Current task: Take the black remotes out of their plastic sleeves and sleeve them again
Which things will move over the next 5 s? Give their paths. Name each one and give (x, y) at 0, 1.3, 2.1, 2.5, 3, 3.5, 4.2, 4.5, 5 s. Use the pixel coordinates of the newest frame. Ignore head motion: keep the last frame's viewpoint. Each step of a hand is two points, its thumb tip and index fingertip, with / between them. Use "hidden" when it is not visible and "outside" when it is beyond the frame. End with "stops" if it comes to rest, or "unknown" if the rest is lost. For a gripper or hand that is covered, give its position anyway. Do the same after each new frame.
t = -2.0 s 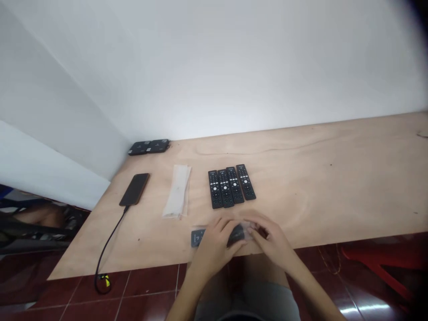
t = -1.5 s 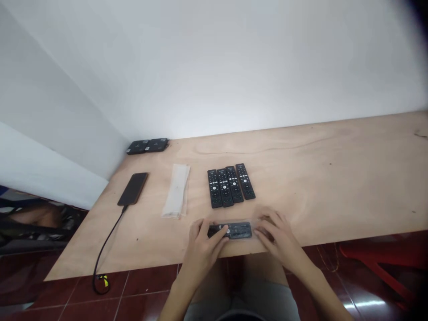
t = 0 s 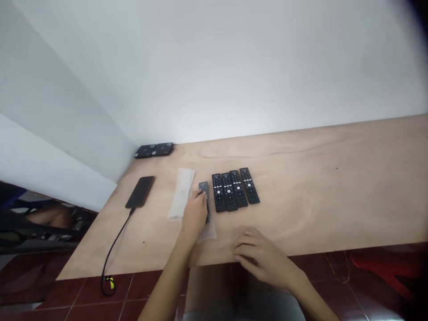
black remote control: (204, 202) (204, 189) stops
translucent plastic sleeve: (205, 210) (203, 196) stops
black remote control: (219, 193) (219, 193) (229, 230) (231, 234) (232, 236) (233, 238) (234, 238) (234, 235) (236, 235)
left hand: (205, 197)/(208, 194) (211, 229)/(209, 245) (210, 238)/(219, 230) (214, 236)/(219, 229) (227, 235)/(222, 231) (227, 236)/(225, 230) (230, 240)/(227, 235) (226, 241)/(226, 227) (206, 241)/(207, 225)
right hand: (237, 258)/(234, 263) (231, 239)/(222, 228) (251, 243)/(241, 242) (256, 233)/(247, 222) (244, 242)/(236, 224) (243, 245)/(236, 227) (243, 247)/(237, 229) (243, 243)/(237, 227) (246, 243)/(239, 225)

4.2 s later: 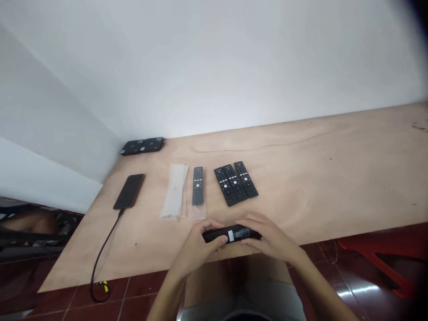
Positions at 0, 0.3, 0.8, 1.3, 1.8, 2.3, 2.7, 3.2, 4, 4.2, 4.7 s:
black remote control: (231, 235) (231, 231) (233, 231) (232, 232) (231, 235) (231, 234) (241, 226) (243, 221) (258, 233) (257, 233) (253, 234)
translucent plastic sleeve: hidden hidden hidden hidden hidden hidden hidden (175, 196) (195, 224) (197, 221) (216, 235)
left hand: (227, 236)/(224, 231) (223, 238)/(223, 223) (202, 240)/(202, 223) (210, 243)/(212, 226) (220, 244)/(225, 228) (222, 243)/(227, 226) (189, 226)/(198, 216) (180, 222)/(181, 222) (227, 232)/(231, 230) (225, 234)/(230, 231) (230, 244)/(233, 228)
right hand: (241, 242)/(234, 225) (241, 239)/(234, 222) (243, 239)/(236, 221) (243, 240)/(236, 222) (240, 245)/(233, 226) (240, 245)/(232, 224) (247, 227)/(240, 221) (249, 231)/(242, 213) (263, 242)/(251, 227) (263, 241)/(251, 226) (261, 242)/(247, 227)

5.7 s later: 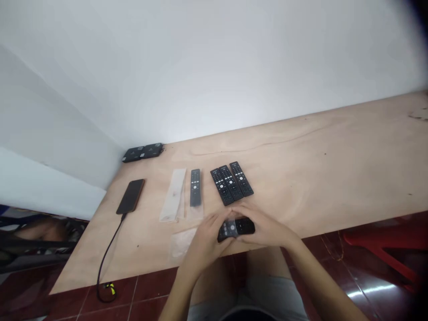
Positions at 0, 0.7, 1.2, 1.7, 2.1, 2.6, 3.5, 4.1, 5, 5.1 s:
black remote control: (228, 230) (213, 235) (236, 226) (224, 216) (212, 196) (206, 182) stops
translucent plastic sleeve: (201, 239) (217, 233) (241, 227) (227, 223) (213, 202) (207, 189) stops
black remote control: (221, 186) (221, 186) (221, 186) (221, 186) (221, 186) (221, 186) (227, 201) (235, 228) (227, 230) (227, 231)
left hand: (230, 237)/(233, 210) (240, 236)/(241, 207) (229, 231)/(236, 232) (207, 223)/(214, 212) (204, 219)/(208, 211) (204, 221)/(208, 211) (203, 224)/(213, 217) (218, 237)/(222, 224) (221, 230)/(216, 231) (220, 231)/(216, 230)
right hand: (240, 236)/(228, 212) (242, 228)/(237, 209) (270, 236)/(260, 229) (244, 238)/(234, 238) (224, 217)/(212, 216) (213, 210)/(206, 210) (232, 224)/(226, 217) (257, 234)/(249, 237) (237, 236)/(231, 220) (237, 236)/(231, 221)

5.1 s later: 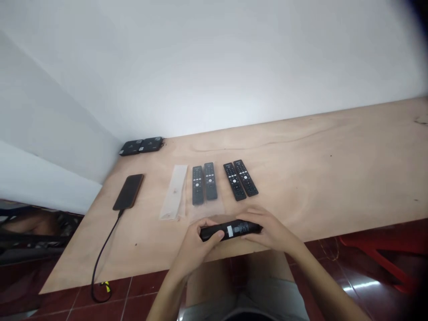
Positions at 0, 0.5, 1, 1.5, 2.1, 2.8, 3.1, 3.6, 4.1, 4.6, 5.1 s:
black remote control: (230, 231) (231, 229) (231, 229) (230, 229) (235, 226) (238, 221) (248, 224) (254, 228) (253, 226) stops
translucent plastic sleeve: hidden hidden hidden hidden hidden (176, 191) (185, 207) (201, 210) (201, 212) (200, 217) (200, 224)
left hand: (223, 231)/(219, 230) (216, 237)/(219, 223) (201, 244)/(198, 229) (214, 240)/(218, 225) (221, 234)/(228, 222) (170, 216)/(171, 218) (198, 227)/(200, 226) (224, 230)/(227, 224) (227, 234)/(228, 227) (225, 234)/(228, 225) (232, 234)/(235, 224)
right hand: (241, 237)/(235, 221) (240, 235)/(234, 221) (241, 236)/(234, 219) (240, 237)/(233, 221) (243, 225)/(238, 218) (246, 228)/(239, 210) (256, 232)/(248, 216) (263, 237)/(254, 218) (260, 235)/(252, 217) stops

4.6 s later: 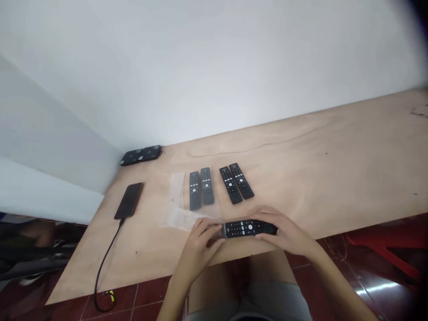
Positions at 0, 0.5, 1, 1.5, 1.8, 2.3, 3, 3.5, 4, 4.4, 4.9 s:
black remote control: (249, 228) (247, 228) (243, 234) (235, 234) (224, 236) (231, 233) (241, 224) (243, 223) (221, 194) (216, 186) (218, 185)
translucent plastic sleeve: (197, 222) (197, 229) (201, 236) (207, 238) (210, 238) (233, 232) (245, 229) (247, 229) (222, 200) (218, 193) (218, 192)
left hand: (222, 238)/(225, 229) (229, 238)/(231, 228) (232, 246)/(234, 228) (231, 246)/(234, 224) (231, 243)/(235, 225) (239, 241)/(243, 228) (225, 226)/(237, 213) (218, 221)/(222, 222) (214, 222)/(219, 227) (217, 225)/(223, 210) (225, 226)/(228, 214)
right hand: (256, 237)/(247, 220) (254, 238)/(246, 221) (252, 244)/(243, 225) (253, 232)/(248, 211) (256, 227)/(247, 212) (257, 224)/(250, 218) (260, 251)/(250, 247) (261, 249)/(255, 245) (227, 216)/(220, 206) (226, 214)/(219, 207) (235, 224)/(226, 222)

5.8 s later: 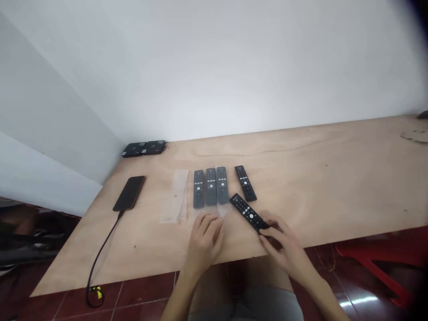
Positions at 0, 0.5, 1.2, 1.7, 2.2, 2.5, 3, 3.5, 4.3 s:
black remote control: (249, 214) (244, 235) (228, 229) (231, 237) (232, 231) (233, 231) (233, 231) (232, 231) (235, 234)
left hand: (220, 227)/(226, 221) (226, 244)/(228, 239) (211, 223)/(211, 228) (225, 237)/(220, 236) (216, 241)/(220, 222) (212, 241)/(216, 226) (195, 244)/(202, 227) (216, 243)/(220, 225) (226, 243)/(234, 228)
right hand: (264, 237)/(260, 235) (266, 241)/(260, 245) (241, 238)/(235, 214) (242, 243)/(237, 229) (242, 240)/(237, 225) (242, 241)/(237, 225) (242, 239)/(238, 225) (242, 241)/(237, 224) (243, 237)/(237, 231)

